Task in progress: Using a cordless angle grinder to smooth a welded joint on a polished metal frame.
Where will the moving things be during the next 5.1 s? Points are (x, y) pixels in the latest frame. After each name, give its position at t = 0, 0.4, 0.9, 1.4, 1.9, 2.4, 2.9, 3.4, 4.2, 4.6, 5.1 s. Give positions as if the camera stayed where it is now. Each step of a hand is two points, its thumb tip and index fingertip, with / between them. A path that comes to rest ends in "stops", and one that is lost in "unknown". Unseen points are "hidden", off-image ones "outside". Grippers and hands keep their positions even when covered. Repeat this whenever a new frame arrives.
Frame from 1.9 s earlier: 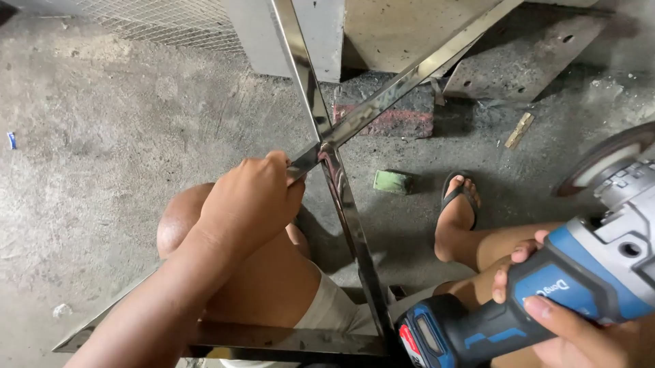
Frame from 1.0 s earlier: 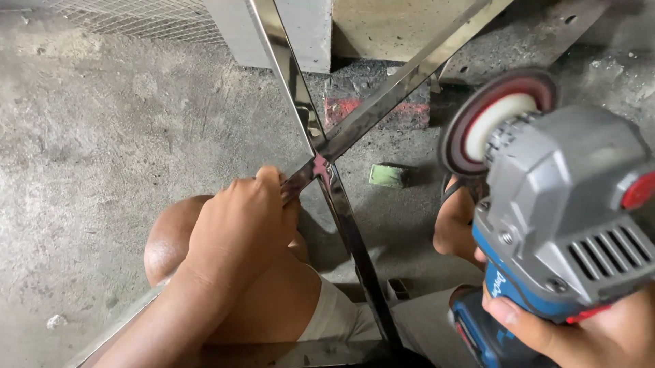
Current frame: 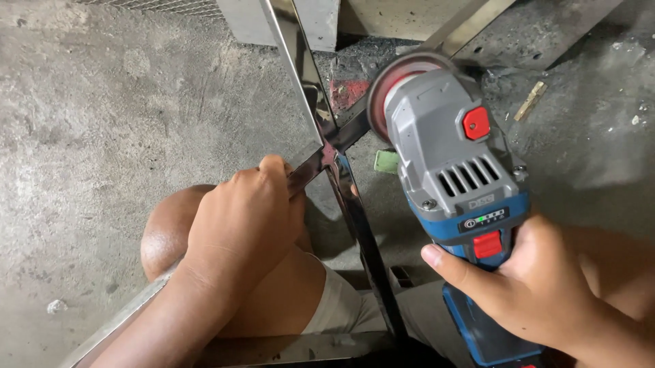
blue and gray cordless angle grinder: (466, 210) (513, 202) (461, 213) (487, 196) (454, 223) (500, 191) (456, 225) (533, 181) (559, 248) (601, 197) (523, 180)
right hand: (439, 261)/(449, 246) (469, 251)/(455, 234) (437, 266)/(447, 245) (448, 243)/(451, 217) (430, 270)/(437, 240) (457, 231)/(452, 211) (432, 274)/(438, 243) (509, 226)/(502, 186) (630, 296)/(517, 227) (624, 226)/(548, 178) (607, 189)/(479, 173)

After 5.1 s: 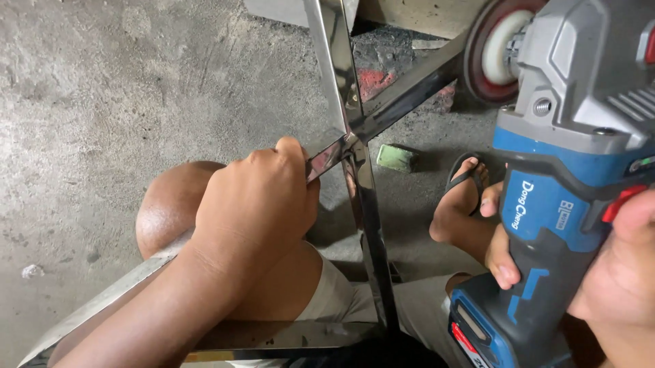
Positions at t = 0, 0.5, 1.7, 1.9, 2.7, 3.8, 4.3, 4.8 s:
blue and gray cordless angle grinder: (558, 179) (526, 188) (500, 196) (515, 183) (494, 204) (511, 181) (474, 213) (487, 205)
right hand: outside/(506, 168) (554, 203)/(474, 204) (528, 231)/(470, 195) (544, 212)/(474, 180) (513, 239)/(473, 200) (523, 215)/(499, 180) (495, 256)/(464, 207) (494, 247)/(477, 204)

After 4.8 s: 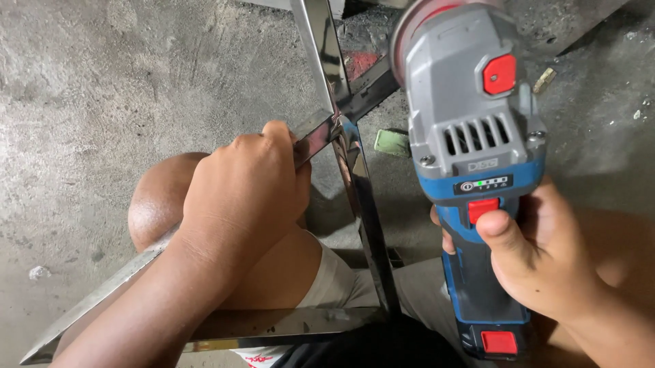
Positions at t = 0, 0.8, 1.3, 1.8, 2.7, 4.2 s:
blue and gray cordless angle grinder: (479, 184) (476, 178) (459, 189) (459, 189) (474, 187) (485, 168)
right hand: (486, 227)/(470, 184) (492, 216)/(461, 180) (476, 227)/(435, 196) (471, 234)/(454, 196) (486, 229)/(469, 191) (518, 196)/(454, 174)

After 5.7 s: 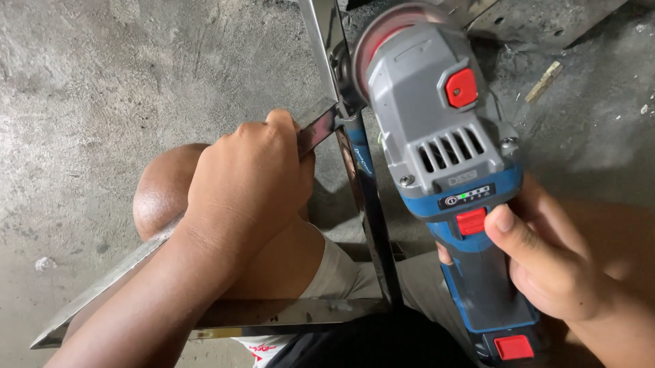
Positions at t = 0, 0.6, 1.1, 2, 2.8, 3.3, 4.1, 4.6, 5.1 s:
blue and gray cordless angle grinder: (458, 192) (492, 170) (469, 188) (517, 157) (511, 158) (518, 149) (489, 164) (463, 180) (473, 172)
right hand: (492, 223)/(457, 188) (516, 194)/(467, 156) (509, 217)/(461, 175) (564, 163)/(493, 142) (553, 169)/(488, 149) (575, 141)/(477, 139) (532, 169)/(466, 157) (497, 198)/(449, 177) (507, 190)/(459, 188)

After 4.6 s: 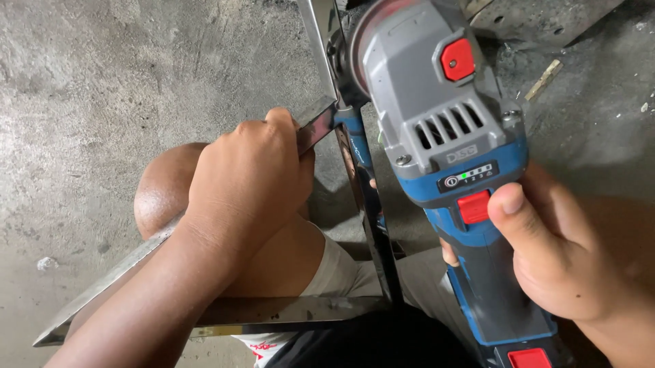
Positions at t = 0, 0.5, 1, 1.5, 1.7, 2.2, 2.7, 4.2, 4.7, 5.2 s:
blue and gray cordless angle grinder: (463, 177) (472, 169) (486, 164) (499, 159) (476, 174) (513, 152) (463, 184) (455, 183) (521, 141) (474, 171)
right hand: (497, 195)/(449, 175) (507, 187)/(459, 186) (532, 168)/(464, 160) (539, 172)/(472, 160) (516, 190)/(468, 167) (564, 151)/(474, 147) (503, 199)/(452, 180) (492, 198)/(446, 175) (584, 127)/(481, 140) (516, 185)/(464, 164)

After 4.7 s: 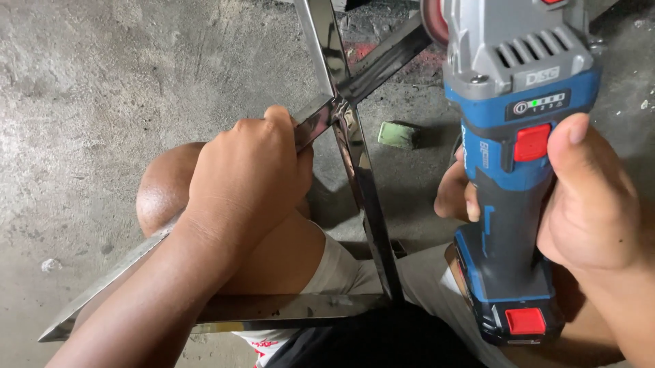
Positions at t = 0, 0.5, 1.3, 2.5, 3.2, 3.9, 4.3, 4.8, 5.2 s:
blue and gray cordless angle grinder: (515, 135) (470, 167) (565, 142) (624, 195) (595, 116) (551, 116) (543, 111) (544, 110) (530, 123)
polished metal X-shaped frame: (340, 103) (341, 103) (324, 107) (337, 115) (336, 105) (340, 107) stops
left hand: (296, 139)/(273, 154) (297, 141)/(274, 152) (311, 151)/(279, 100) (304, 145)/(274, 151) (297, 148)/(277, 137) (301, 141)/(279, 135) (302, 145)/(280, 137) stops
right hand: (575, 120)/(477, 135) (511, 179)/(460, 160) (653, 142)/(544, 105) outside/(599, 148) outside/(547, 104) (605, 119)/(513, 94) (604, 109)/(483, 132) (600, 109)/(484, 129) (585, 128)/(479, 137)

